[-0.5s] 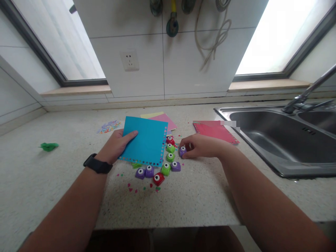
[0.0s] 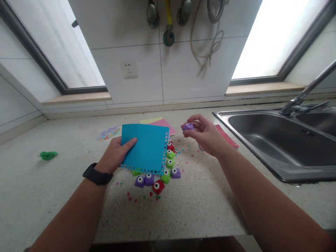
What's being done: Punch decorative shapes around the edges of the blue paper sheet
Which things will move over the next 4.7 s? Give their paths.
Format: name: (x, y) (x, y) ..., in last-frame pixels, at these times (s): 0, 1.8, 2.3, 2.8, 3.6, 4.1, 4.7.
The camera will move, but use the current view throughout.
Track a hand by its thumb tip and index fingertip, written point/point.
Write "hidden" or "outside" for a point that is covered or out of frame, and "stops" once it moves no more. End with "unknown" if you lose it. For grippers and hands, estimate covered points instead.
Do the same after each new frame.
blue paper sheet: (145, 148) (138, 144) (144, 141) (145, 142) stops
purple craft punch: (187, 127) (188, 125) (195, 117) (194, 121) (186, 125) stops
left hand: (137, 139)/(138, 140) (128, 147)/(133, 139) (126, 145)/(132, 138) unknown
right hand: (185, 132)/(188, 122) (184, 137)/(190, 116) (197, 119)/(199, 111) (191, 127)/(197, 121) (184, 135)/(190, 119) (183, 139)/(190, 122) (182, 138)/(189, 122)

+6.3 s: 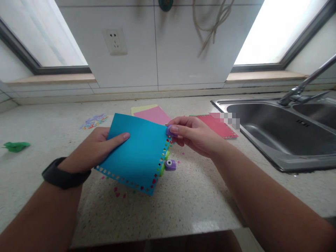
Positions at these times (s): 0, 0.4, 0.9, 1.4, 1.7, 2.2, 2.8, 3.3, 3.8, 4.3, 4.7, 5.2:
right hand: (170, 129)/(167, 132) (167, 132)/(164, 137) (166, 133)/(167, 140) (166, 131)/(167, 139) (166, 132)/(166, 139) (165, 132)/(165, 139) (165, 130)/(166, 137) stops

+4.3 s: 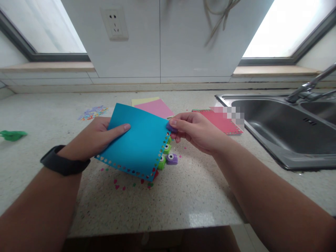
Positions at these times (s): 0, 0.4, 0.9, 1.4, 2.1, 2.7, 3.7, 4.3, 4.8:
purple craft punch: (172, 127) (172, 127) (174, 125) (179, 121) (178, 121) stops
left hand: (129, 128)/(130, 132) (129, 127)/(130, 131) (128, 126)/(130, 130) stops
right hand: (169, 121)/(169, 129) (169, 121)/(169, 130) (170, 118)/(171, 128) (175, 115)/(177, 125) (176, 115)/(177, 125) (175, 116)/(175, 125) stops

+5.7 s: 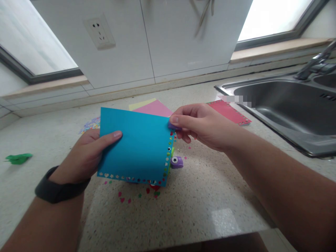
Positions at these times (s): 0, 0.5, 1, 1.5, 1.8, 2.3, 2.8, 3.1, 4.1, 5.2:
blue paper sheet: (135, 146) (135, 146) (138, 146) (138, 146) (138, 145) (136, 148) (134, 175) (137, 188) (102, 118) (115, 130)
purple craft punch: (174, 125) (174, 125) (174, 124) (182, 116) (183, 116) (182, 129) (181, 139) stops
left hand: (123, 133)/(128, 135) (123, 134)/(129, 135) (123, 134)/(128, 137) (123, 133)/(130, 134) (121, 132)/(131, 130) (121, 131)/(132, 131) (127, 148)/(135, 152) (137, 151)/(131, 165) (94, 148)/(113, 157) (112, 150)/(112, 170)
right hand: (168, 120)/(173, 130) (168, 120)/(173, 129) (169, 120)/(176, 128) (177, 107)/(183, 120) (179, 109)/(183, 121) (177, 135)/(187, 141) (174, 127)/(167, 130) (165, 148)/(171, 153) (115, 140)/(129, 137) (160, 138)/(158, 138)

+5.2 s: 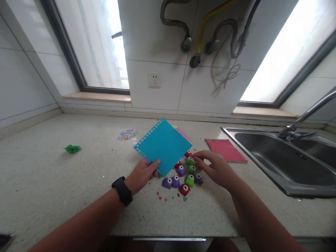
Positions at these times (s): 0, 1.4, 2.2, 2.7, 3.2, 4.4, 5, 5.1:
blue paper sheet: (163, 146) (167, 149) (164, 148) (162, 145) (157, 142) (144, 135) (147, 136) (149, 137)
red craft punch: (185, 189) (185, 189) (185, 189) (185, 189) (180, 177) (176, 175) stops
left hand: (160, 160)/(156, 174) (161, 159)/(159, 165) (161, 160)/(159, 171) (159, 157)/(158, 169) (156, 154)/(155, 163) (147, 148)/(147, 155) (149, 149)/(149, 159) (151, 150)/(151, 161)
right hand: (195, 159)/(191, 159) (197, 186)/(191, 176) (200, 186)/(195, 173) (194, 187)/(190, 176) (180, 180)/(176, 175) (192, 189)/(191, 177) (182, 163)/(182, 162) (175, 163)/(179, 162)

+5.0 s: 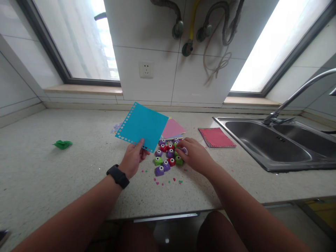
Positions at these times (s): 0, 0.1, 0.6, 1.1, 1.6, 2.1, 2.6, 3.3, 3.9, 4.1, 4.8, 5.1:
blue paper sheet: (142, 126) (145, 128) (145, 130) (143, 131) (143, 133) (144, 134) (148, 132) (151, 131) (151, 136) (151, 137) (151, 132) (151, 131)
purple craft punch: (177, 141) (177, 141) (175, 134) (175, 134) (177, 137) (174, 140) (173, 141) (169, 144) (168, 146) (168, 146) (164, 153) (164, 155)
left hand: (145, 139)/(146, 149) (146, 140)/(148, 151) (152, 145)/(150, 160) (152, 145)/(148, 160) (153, 147)/(148, 162) (154, 147)/(149, 162) (155, 147)/(150, 162) (154, 147)/(151, 158) (155, 150)/(151, 156) (154, 154)/(149, 160) (158, 151)/(151, 163) (157, 151)/(151, 163)
right hand: (177, 151)/(177, 149) (170, 151)/(175, 150) (174, 136)/(174, 134) (175, 137)/(177, 132) (173, 143)/(178, 134) (170, 147)/(174, 137) (169, 147)/(170, 139) (169, 144)/(168, 148) (168, 144)/(167, 148) (167, 145)/(167, 148) (162, 151)/(167, 157) (161, 153)/(166, 158)

